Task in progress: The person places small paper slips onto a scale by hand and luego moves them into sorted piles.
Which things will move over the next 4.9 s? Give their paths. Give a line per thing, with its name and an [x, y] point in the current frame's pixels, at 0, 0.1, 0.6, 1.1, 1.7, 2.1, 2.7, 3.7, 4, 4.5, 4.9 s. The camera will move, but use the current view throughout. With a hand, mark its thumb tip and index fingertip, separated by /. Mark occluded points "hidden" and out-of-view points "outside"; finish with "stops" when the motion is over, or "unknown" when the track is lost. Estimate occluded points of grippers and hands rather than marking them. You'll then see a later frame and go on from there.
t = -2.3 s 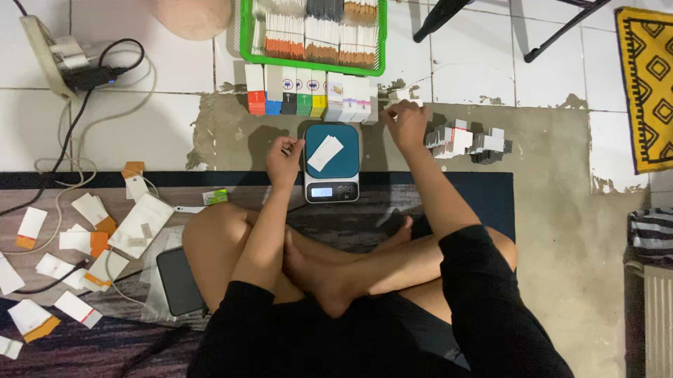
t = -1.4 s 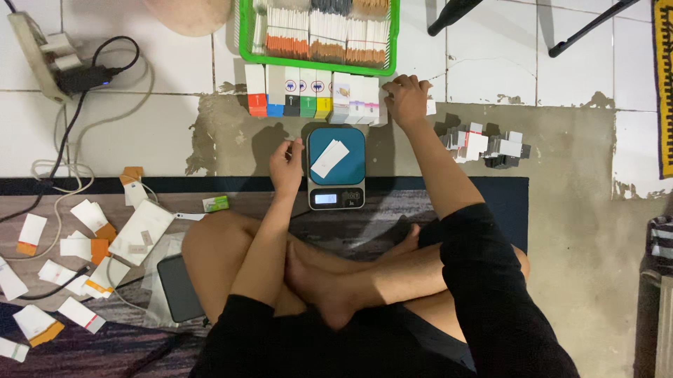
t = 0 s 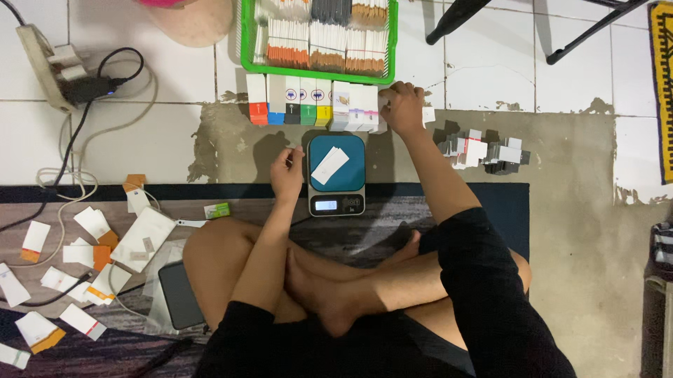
stack of white paper slips: [330, 165] [330, 165] [330, 165] [330, 165] [330, 165] [330, 165] [326, 174] [332, 179] [332, 177] [355, 189] [376, 233]
white paper slip: hidden hidden [384, 117] [348, 169] hidden hidden hidden hidden hidden hidden hidden
left hand: [299, 149]/[302, 156] [297, 149]/[303, 156] [297, 150]/[302, 157] [299, 151]/[303, 157] [310, 157]/[309, 167] [317, 162]/[312, 164] [318, 166]/[311, 161] [325, 185]/[322, 178] [322, 183]/[321, 178] [361, 201]/[354, 193] [375, 229]/[374, 229]
right hand: [388, 107]/[382, 96] [388, 107]/[384, 97] [389, 108]/[387, 103] [355, 165]/[358, 161] [352, 158]/[356, 145] [349, 168]/[344, 155] [327, 199]/[321, 162] [344, 184]/[342, 179] [345, 182]/[342, 178] [369, 198]/[371, 201] [391, 250]/[393, 230]

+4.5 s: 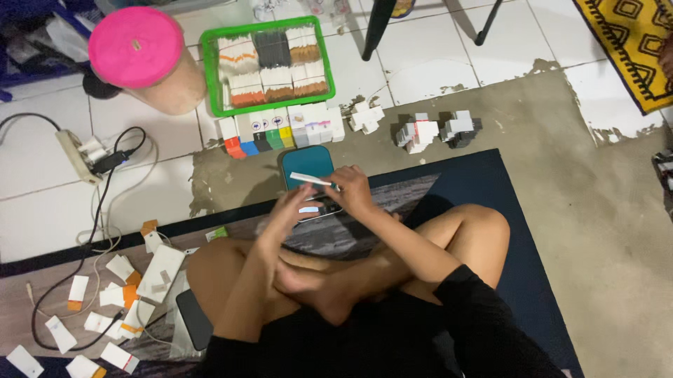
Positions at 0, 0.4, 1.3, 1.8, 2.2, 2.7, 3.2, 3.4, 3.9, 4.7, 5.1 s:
stack of white paper slips: [311, 180] [338, 212] [373, 119] [368, 112] hidden hidden hidden hidden hidden hidden hidden
stack of white paper slips: hidden hidden hidden hidden hidden hidden hidden hidden [339, 125] [305, 183] [305, 183]
left hand: [312, 184]/[315, 185] [339, 211]/[343, 214] [292, 187]/[295, 182] [292, 177]/[296, 174] [292, 173]/[296, 171] [290, 170]/[296, 168] [289, 170]/[294, 169] [289, 171]/[294, 170] [286, 170]/[291, 168] [275, 170]/[281, 169] [275, 169]/[282, 168]
right hand: [321, 182]/[322, 183] [340, 213]/[339, 196] [382, 130]/[384, 133] [376, 122]/[383, 126] [339, 110]/[337, 103] [335, 113]/[332, 107] [335, 114]/[331, 107] [335, 114]/[330, 107] [341, 113]/[336, 110] [333, 115]/[333, 110] [333, 118]/[330, 111]

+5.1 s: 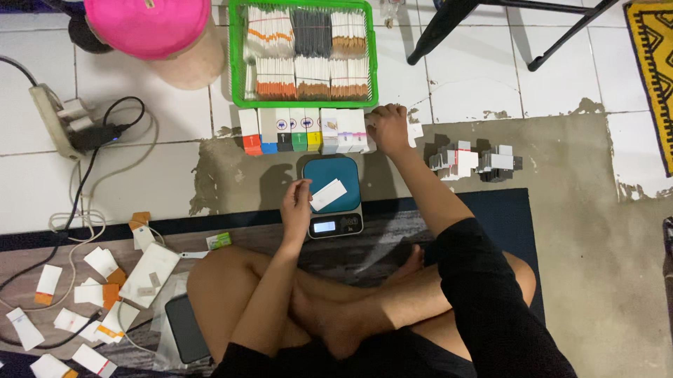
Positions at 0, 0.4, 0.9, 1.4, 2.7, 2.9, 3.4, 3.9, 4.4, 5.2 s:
stack of white paper slips: [328, 194] [328, 194] [328, 194] [328, 194] [332, 202] [333, 200] [334, 198] [339, 206] [358, 248] [404, 130]
white paper slip: hidden [376, 143] [336, 195] hidden hidden hidden hidden hidden hidden hidden
left hand: [304, 185]/[311, 183] [298, 185]/[304, 183] [291, 187]/[297, 185] [313, 200]/[308, 192] [327, 210]/[324, 207] [323, 209]/[321, 205] [325, 205]/[324, 204] [347, 218]/[347, 220] [367, 258]/[366, 265] [366, 211]/[372, 208]
right hand: [370, 128]/[368, 120] [389, 136]/[387, 133] [353, 189]/[352, 185] [351, 193]/[348, 182] [345, 207]/[343, 205] [349, 207]/[347, 206] [348, 205]/[346, 202] [363, 216]/[360, 211] [384, 247]/[385, 241] [427, 126]/[429, 124]

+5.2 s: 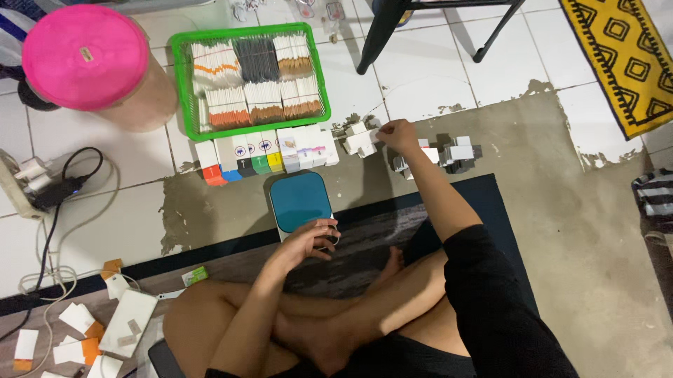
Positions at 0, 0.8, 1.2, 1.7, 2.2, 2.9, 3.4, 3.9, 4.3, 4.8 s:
stack of white paper slips: hidden hidden [340, 154] [295, 217] stops
white paper slip: hidden hidden hidden hidden hidden [333, 165] [291, 218] hidden hidden hidden
left hand: [328, 227]/[337, 222] [328, 227]/[336, 223] [329, 229]/[336, 226] [340, 265]/[333, 263] [342, 283]/[330, 286] [339, 276]/[332, 276] [340, 280]/[329, 280] [341, 286]/[328, 283] [336, 286]/[327, 282] [339, 274]/[328, 278]
right hand: [380, 134]/[382, 131] [329, 138]/[327, 132] [349, 149]/[347, 147] [333, 166]/[333, 161] [329, 142]/[326, 132] [351, 163]/[350, 160] [306, 203]/[305, 195] [311, 218]/[303, 208] [318, 190]/[313, 183] [331, 144]/[323, 132]

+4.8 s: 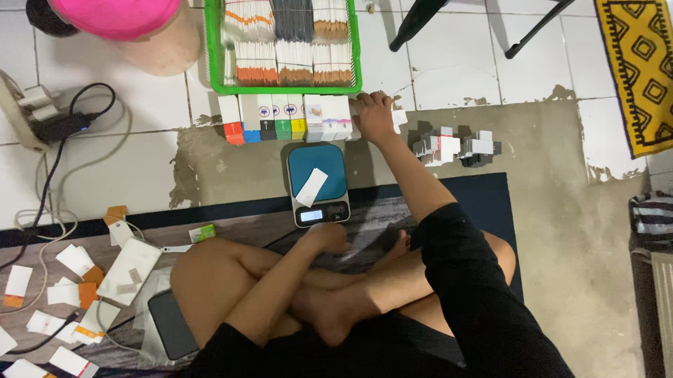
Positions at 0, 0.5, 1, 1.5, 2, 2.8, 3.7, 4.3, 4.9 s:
stack of white paper slips: [311, 187] [311, 187] [311, 187] [311, 187] [311, 187] [317, 194] [322, 186] [346, 203] [352, 163]
white paper slip: hidden hidden [363, 139] [311, 185] hidden hidden hidden hidden hidden
left hand: [350, 247]/[337, 251] [351, 244]/[337, 251] [354, 255]/[338, 253] [348, 256]/[336, 252] [343, 254]/[333, 259] [313, 202]/[305, 187] [315, 191]/[315, 190] [356, 211]/[349, 208] [374, 181]/[362, 179]
right hand: [357, 118]/[351, 103] [356, 113]/[358, 111] [373, 130]/[375, 120] [318, 182]/[324, 169] [329, 195]/[311, 175] [326, 198]/[325, 196] [339, 192]/[339, 190] [372, 227]/[375, 188] [382, 194]/[378, 184]

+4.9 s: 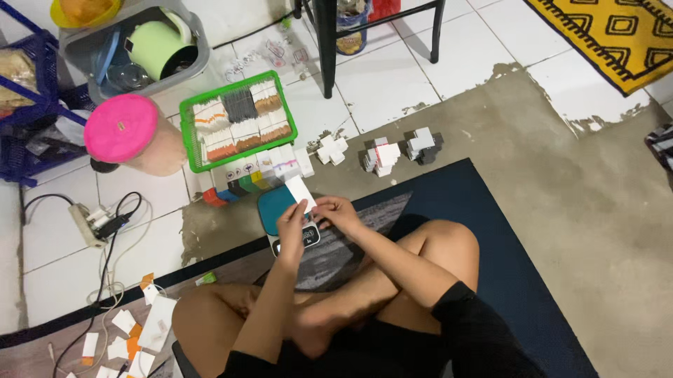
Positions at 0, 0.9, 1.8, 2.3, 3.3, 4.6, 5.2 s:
stack of white paper slips: [301, 194] [338, 145] hidden hidden hidden hidden hidden
white paper slip: hidden hidden hidden hidden [295, 200] [282, 218] [282, 218]
left hand: [306, 200]/[304, 204] [263, 234]/[258, 224] [288, 240]/[290, 236] [286, 239]/[287, 236] [264, 229]/[267, 228] [250, 224]/[257, 224] [252, 225]/[257, 224]
right hand: [314, 209]/[314, 203] [345, 153]/[348, 153] [304, 154]/[301, 146] [306, 153]/[303, 149] [302, 192]/[299, 191] [301, 155]/[298, 152] [297, 177]/[299, 178]

